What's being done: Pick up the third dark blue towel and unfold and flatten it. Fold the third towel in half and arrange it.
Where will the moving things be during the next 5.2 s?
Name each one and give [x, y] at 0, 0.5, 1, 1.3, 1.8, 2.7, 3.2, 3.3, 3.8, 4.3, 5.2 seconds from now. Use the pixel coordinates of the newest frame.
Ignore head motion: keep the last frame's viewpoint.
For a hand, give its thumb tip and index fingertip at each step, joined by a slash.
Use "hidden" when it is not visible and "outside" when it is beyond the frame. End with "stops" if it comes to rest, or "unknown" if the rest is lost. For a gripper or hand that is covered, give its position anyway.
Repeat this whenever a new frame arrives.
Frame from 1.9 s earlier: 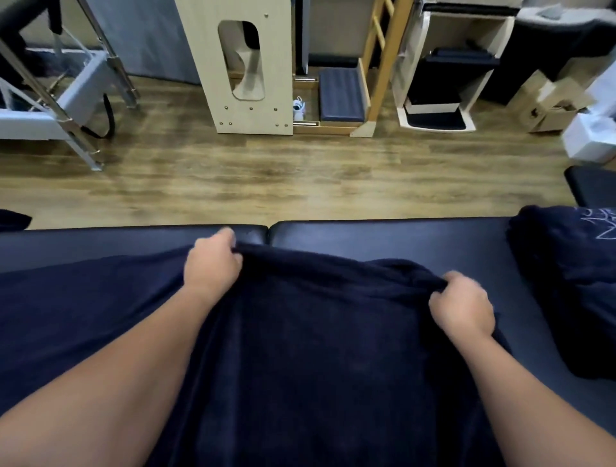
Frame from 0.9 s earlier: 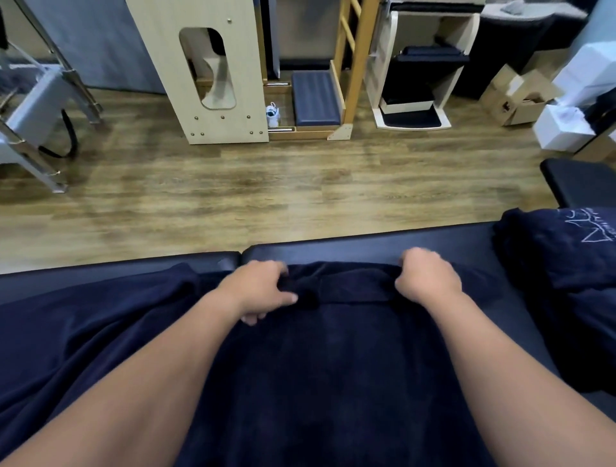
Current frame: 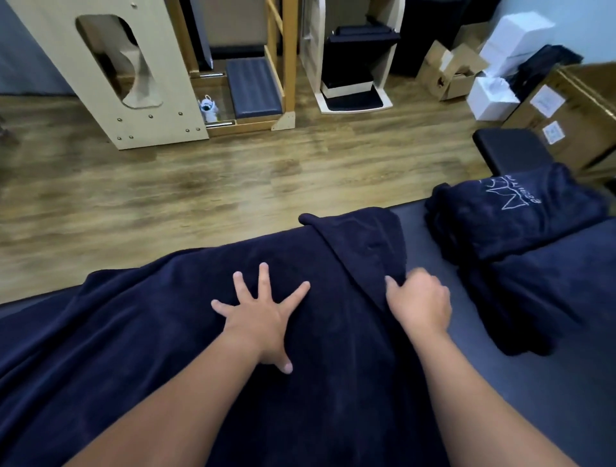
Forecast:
dark blue towel with white logo: [231, 361] [244, 369] [262, 373] [273, 391] [297, 409] [230, 453] outside outside outside outside outside
left hand: [290, 368]/[305, 278] [290, 369]/[307, 279] [338, 402]/[380, 343] outside/[401, 388] outside outside outside outside outside outside outside
right hand: [392, 281]/[411, 286] [434, 285]/[450, 284] [459, 382]/[477, 403] [526, 387]/[525, 403] outside outside outside outside outside outside outside

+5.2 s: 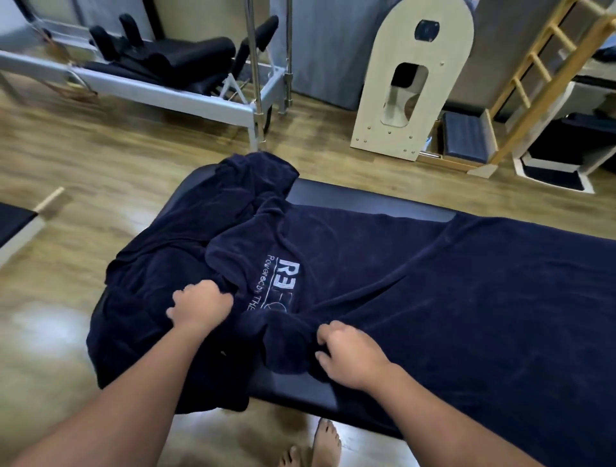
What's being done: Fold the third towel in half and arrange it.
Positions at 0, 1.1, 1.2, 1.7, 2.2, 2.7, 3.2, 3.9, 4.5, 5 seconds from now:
dark blue towel with white logo: [433, 318] [413, 282] [417, 285] [382, 268] [408, 285] [414, 282] [429, 297] [585, 369] outside outside
left hand: [225, 299]/[212, 302] [276, 235]/[264, 240] [283, 214]/[270, 220] [275, 151]/[281, 134] [292, 194]/[302, 181] [293, 201]/[288, 204] [374, 189]/[367, 191] [582, 222]/[587, 223] outside outside
right hand: [318, 351]/[322, 342] [274, 281]/[301, 277] [274, 319]/[298, 297] [286, 377]/[278, 360] [358, 335]/[365, 333] [324, 313]/[332, 315] [425, 394]/[434, 396] outside outside outside

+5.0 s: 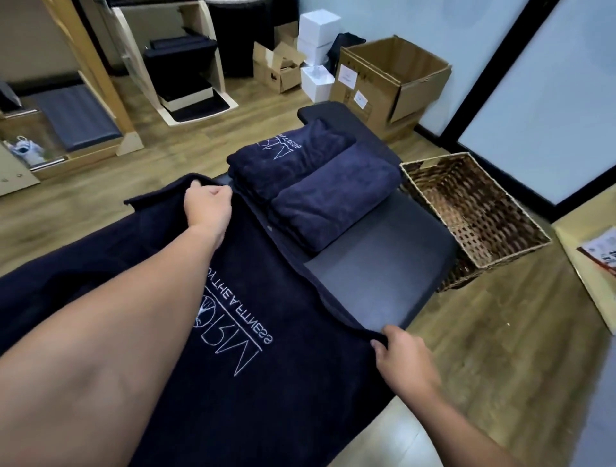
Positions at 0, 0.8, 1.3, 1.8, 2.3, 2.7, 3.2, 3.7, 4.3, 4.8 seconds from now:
dark blue towel with white logo: [212, 337] [162, 390] [155, 410] [132, 465] outside [139, 408] [138, 356] [103, 348] [74, 356] [105, 350]
left hand: [223, 193]/[232, 206] [192, 380]/[155, 341] outside outside outside outside outside outside outside [43, 343]/outside
right hand: [374, 338]/[385, 347] [261, 401]/[246, 319] [257, 405]/[231, 341] outside outside [184, 416]/[184, 379] [166, 269]/[154, 253] [149, 234]/[158, 228] [168, 210]/[166, 202] [161, 213]/[163, 209]

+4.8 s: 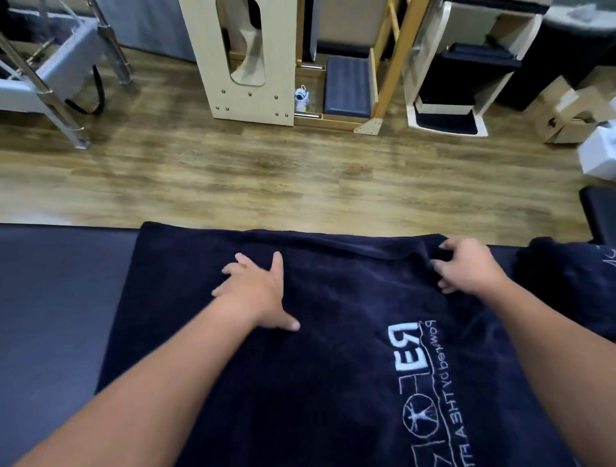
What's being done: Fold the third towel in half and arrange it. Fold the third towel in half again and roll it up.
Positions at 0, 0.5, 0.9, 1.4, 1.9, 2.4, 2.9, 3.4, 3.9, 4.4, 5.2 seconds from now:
dark blue towel with white logo: [327, 366] [320, 361] [322, 364] [334, 388] outside outside outside [334, 432] [340, 346] [332, 359] outside
left hand: [298, 326]/[276, 252] [302, 330]/[279, 237] [302, 331]/[282, 238] [297, 326]/[273, 257] outside/[245, 453] outside outside [127, 448]/[171, 411] [243, 443]/[237, 410] [208, 462]/[232, 435] outside
right hand: [441, 264]/[439, 256] [441, 253]/[443, 243] [471, 254]/[479, 255] [395, 322]/[403, 289] outside/[395, 465] outside outside [547, 465]/[535, 463] [439, 399]/[431, 378] [448, 447]/[415, 406] outside

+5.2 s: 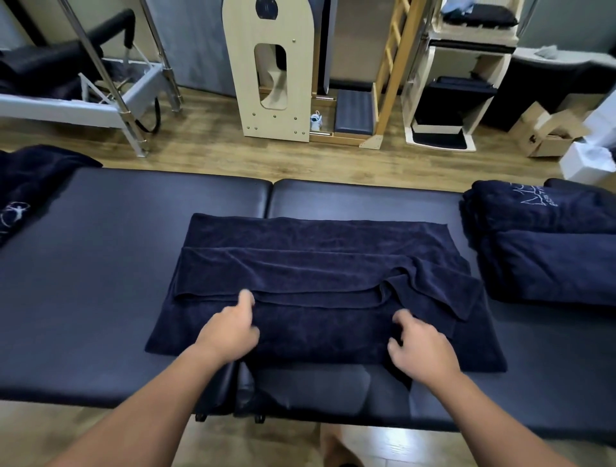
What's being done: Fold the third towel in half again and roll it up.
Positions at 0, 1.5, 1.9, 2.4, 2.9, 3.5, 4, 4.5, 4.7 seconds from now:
dark blue towel with white logo: [322, 289] [330, 274] [275, 288] [253, 299] [262, 298] [271, 296] [354, 279] [400, 283] [404, 288]
left hand: [249, 328]/[252, 307] [204, 281]/[177, 274] [171, 314]/[166, 320] [130, 353]/[132, 350] [158, 342]/[146, 344] [171, 334]/[181, 316] [329, 309]/[334, 273] [486, 320]/[472, 281] [502, 324]/[498, 318]
right hand: [392, 339]/[394, 318] [270, 256]/[263, 236] [202, 227]/[211, 211] [196, 228]/[186, 224] [180, 243]/[178, 245] [199, 221]/[190, 229] [315, 205]/[302, 208] [452, 213]/[434, 214] [476, 232]/[460, 231]

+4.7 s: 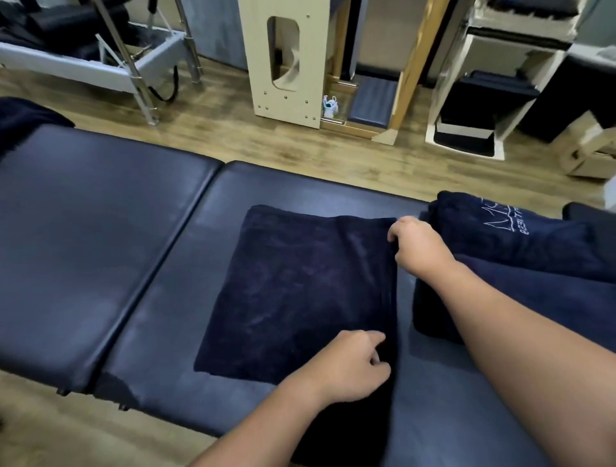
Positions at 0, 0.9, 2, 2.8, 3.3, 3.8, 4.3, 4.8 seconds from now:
dark blue towel with white logo: [303, 299] [310, 301] [302, 295] [316, 253] [311, 254] [309, 291] [336, 363] [498, 429]
left hand: [383, 362]/[386, 354] [286, 244]/[273, 214] [199, 361]/[220, 351] [286, 246]/[284, 225] [274, 234]/[267, 211] [269, 284]/[257, 244] [298, 353]/[286, 298] [455, 422]/[421, 353]
right hand: [410, 249]/[395, 245] [328, 263]/[349, 223] [370, 410]/[358, 383] [377, 241]/[380, 234] [342, 241]/[368, 224] [351, 295]/[383, 275] [392, 375]/[418, 359] [532, 439]/[563, 408]

